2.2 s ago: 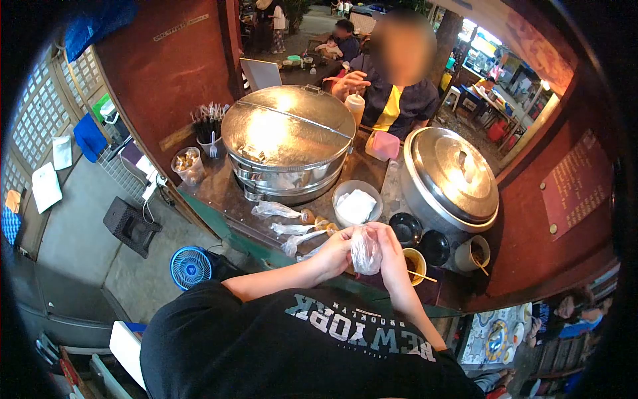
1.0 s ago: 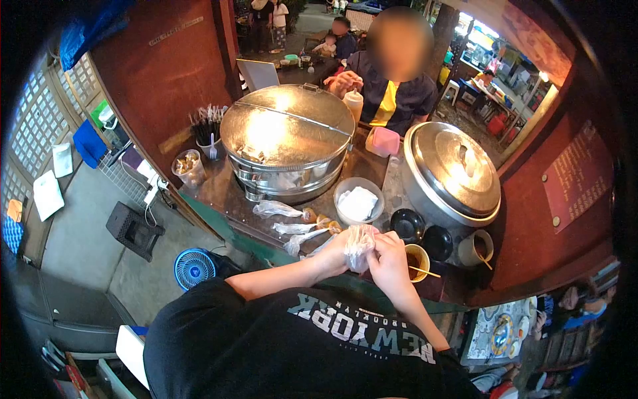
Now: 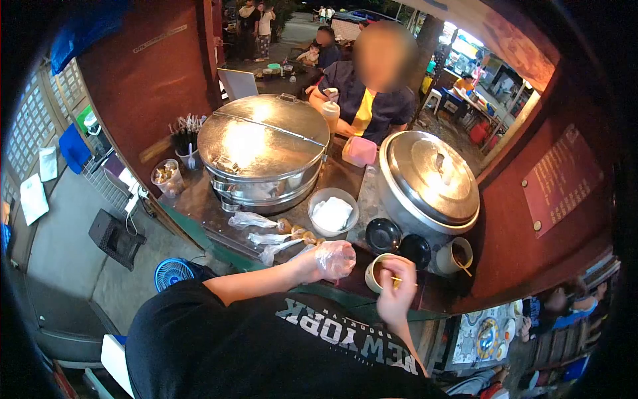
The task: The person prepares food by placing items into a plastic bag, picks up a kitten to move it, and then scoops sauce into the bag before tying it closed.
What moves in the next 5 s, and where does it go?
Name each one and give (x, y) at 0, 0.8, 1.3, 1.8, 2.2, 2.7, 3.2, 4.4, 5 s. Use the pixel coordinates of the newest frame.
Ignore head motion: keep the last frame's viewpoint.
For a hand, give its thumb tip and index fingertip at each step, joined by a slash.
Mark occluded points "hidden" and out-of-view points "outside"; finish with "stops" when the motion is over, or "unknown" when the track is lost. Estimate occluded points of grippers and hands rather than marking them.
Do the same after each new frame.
clear plastic bag: (333, 259) (350, 264) (349, 266) (346, 264) (345, 262) (346, 263) (348, 268) (354, 272) (354, 271)
left hand: (341, 245)/(348, 248) (354, 250)/(360, 252) (350, 253)/(358, 254) (346, 250)/(356, 250) (345, 249)/(354, 248) (347, 249)/(355, 249) (350, 256)/(359, 255) (356, 260)/(367, 260) (356, 259)/(367, 258)
right hand: (388, 271)/(389, 265) (412, 269)/(408, 270) (406, 278)/(407, 276) (401, 285)/(400, 281) (406, 283)/(407, 279) (403, 282)/(402, 280) (401, 279)/(399, 277) (412, 289)/(404, 286) (417, 290)/(412, 288)

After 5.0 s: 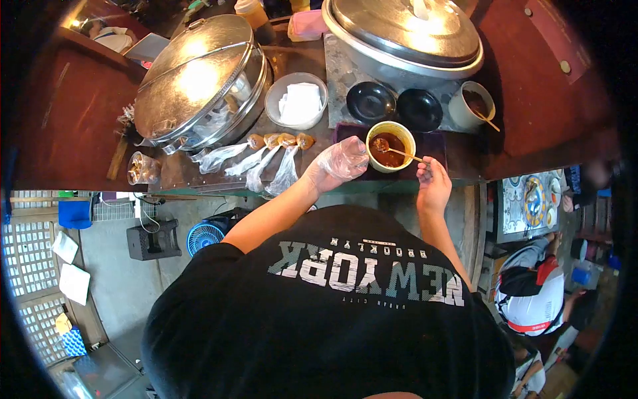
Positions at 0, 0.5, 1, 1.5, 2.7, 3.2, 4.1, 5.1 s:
yellow plastic spoon: (401, 153) (400, 149) (365, 159) (394, 145) (402, 154) (387, 152) (405, 146) (401, 150)
right hand: (434, 161)/(427, 159) (438, 158)/(430, 154) (389, 173)/(386, 170) (439, 157)/(428, 151) (436, 162)/(428, 159) (422, 161)/(411, 158) (439, 158)/(431, 154) (439, 159)/(432, 156)

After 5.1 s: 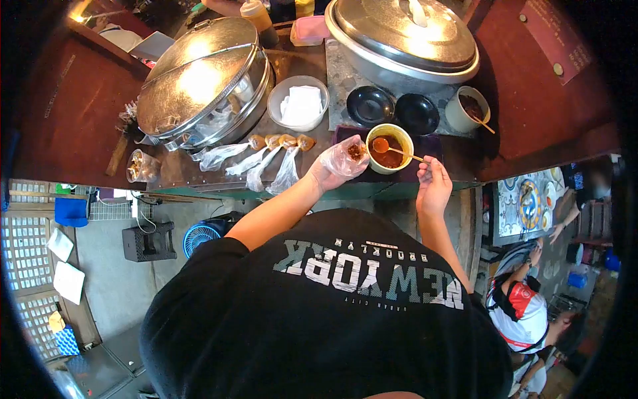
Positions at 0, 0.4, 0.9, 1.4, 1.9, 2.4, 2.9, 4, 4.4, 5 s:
clear plastic bag: (347, 158) (346, 158) (346, 158) (346, 157) (346, 158) (346, 158) (345, 158) (308, 146) (286, 152) (306, 145)
yellow plastic spoon: (400, 152) (381, 152) (391, 150) (391, 157) (400, 153) (379, 153) (391, 149) (406, 160) stops
left hand: (344, 143)/(356, 137) (342, 144)/(356, 137) (344, 143)/(357, 137) (343, 143)/(356, 137) (342, 144)/(357, 136) (343, 144)/(356, 137) (344, 143)/(357, 136) (297, 128)/(314, 123) (280, 148)/(302, 138) (315, 156)/(310, 111)
right hand: (436, 160)/(429, 157) (412, 159)/(402, 155) (429, 157)/(420, 155) (419, 159)/(411, 157) (433, 161)/(427, 158) (411, 161)/(402, 159) (430, 156)/(420, 152) (334, 151)/(327, 155) (315, 146)/(311, 145) (310, 118)/(308, 121)

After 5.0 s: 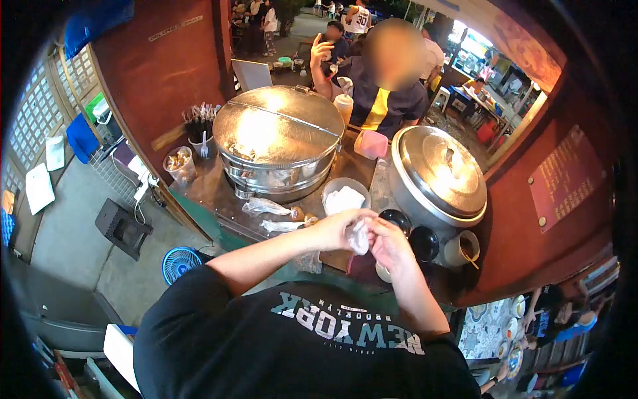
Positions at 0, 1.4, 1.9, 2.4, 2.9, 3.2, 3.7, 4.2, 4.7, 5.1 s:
clear plastic bag: (359, 236) (381, 235) (382, 220) (370, 209) (357, 227) (361, 263) (369, 227) (353, 249) (358, 237) (351, 243)
left hand: (362, 247)/(374, 215) (395, 213)/(395, 211) (395, 198)/(395, 202) (376, 177)/(380, 182) (362, 253)/(369, 245) (361, 267)/(350, 263) (364, 261)/(375, 245) (354, 258)/(339, 250) (355, 256)/(344, 249) (345, 249)/(337, 246)
right hand: (371, 219)/(368, 221) (374, 248)/(370, 246) (374, 226)/(367, 237) (374, 231)/(364, 242) (372, 251)/(361, 260) (364, 271)/(364, 277) (368, 259)/(365, 263) (358, 264)/(357, 263) (355, 258)/(357, 255) (366, 257)/(364, 254)

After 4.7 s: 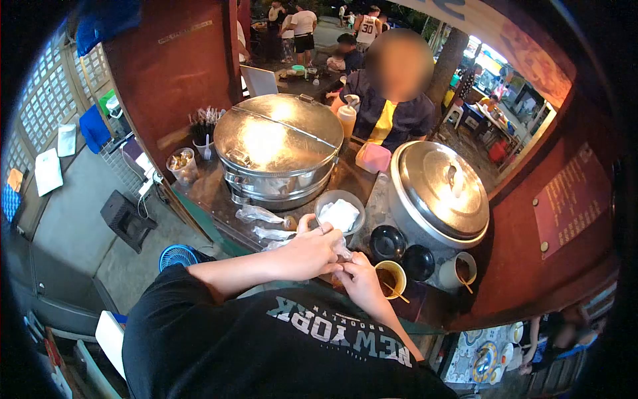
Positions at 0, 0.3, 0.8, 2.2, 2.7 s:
clear plastic bag: (341, 251) (331, 257) (319, 236) (312, 292) (322, 293)
left hand: (335, 271)/(325, 262) (325, 263)/(318, 258) (341, 238)/(351, 240) (330, 282)/(329, 299) (316, 298)/(326, 293)
right hand: (336, 272)/(339, 270) (346, 273)/(344, 270) (336, 234)/(337, 230) (329, 329)/(315, 306) (330, 324)/(321, 297)

